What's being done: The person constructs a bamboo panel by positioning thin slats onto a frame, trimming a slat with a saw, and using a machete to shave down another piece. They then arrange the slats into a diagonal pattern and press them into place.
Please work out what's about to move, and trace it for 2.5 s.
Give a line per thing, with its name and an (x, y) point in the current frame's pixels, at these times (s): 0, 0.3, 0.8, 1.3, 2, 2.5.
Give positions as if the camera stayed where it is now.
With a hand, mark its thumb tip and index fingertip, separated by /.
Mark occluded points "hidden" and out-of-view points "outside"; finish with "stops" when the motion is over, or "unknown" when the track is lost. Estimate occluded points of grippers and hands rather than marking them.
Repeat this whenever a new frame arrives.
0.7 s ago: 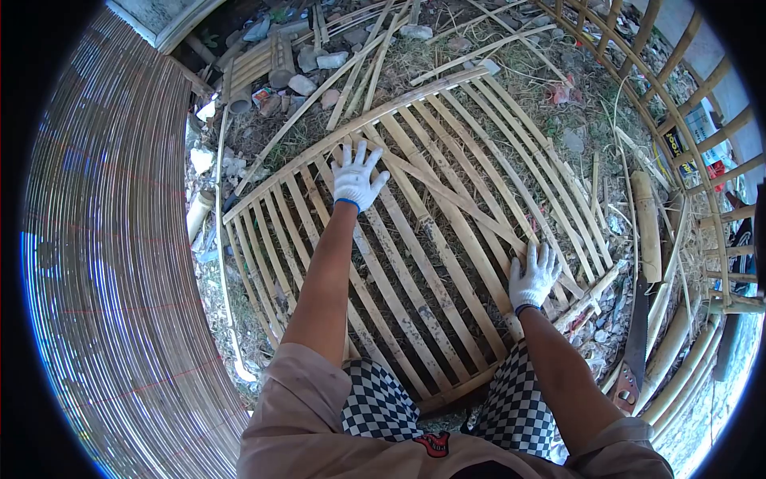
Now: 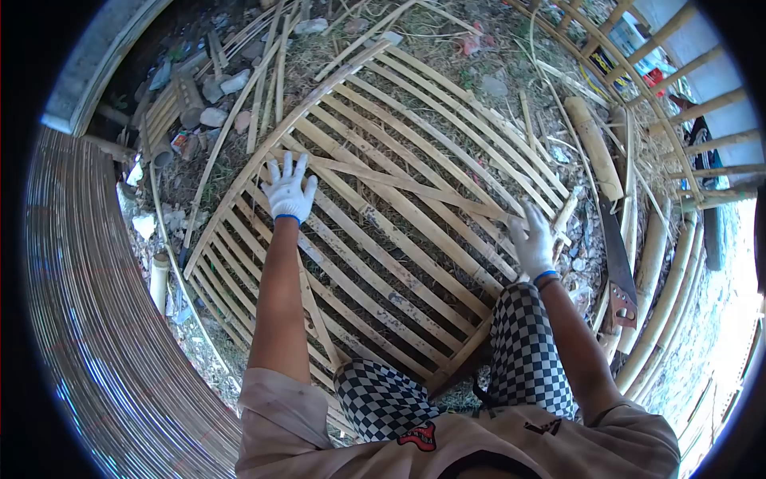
clear plastic bag: (576, 295) (576, 295) (576, 295) (578, 302) (581, 314) (590, 302)
right hand: (513, 222)/(525, 202) (588, 312)/(590, 311) (552, 337)/(551, 336) (546, 330)/(548, 329) (585, 314)/(581, 318) (564, 314)/(566, 312)

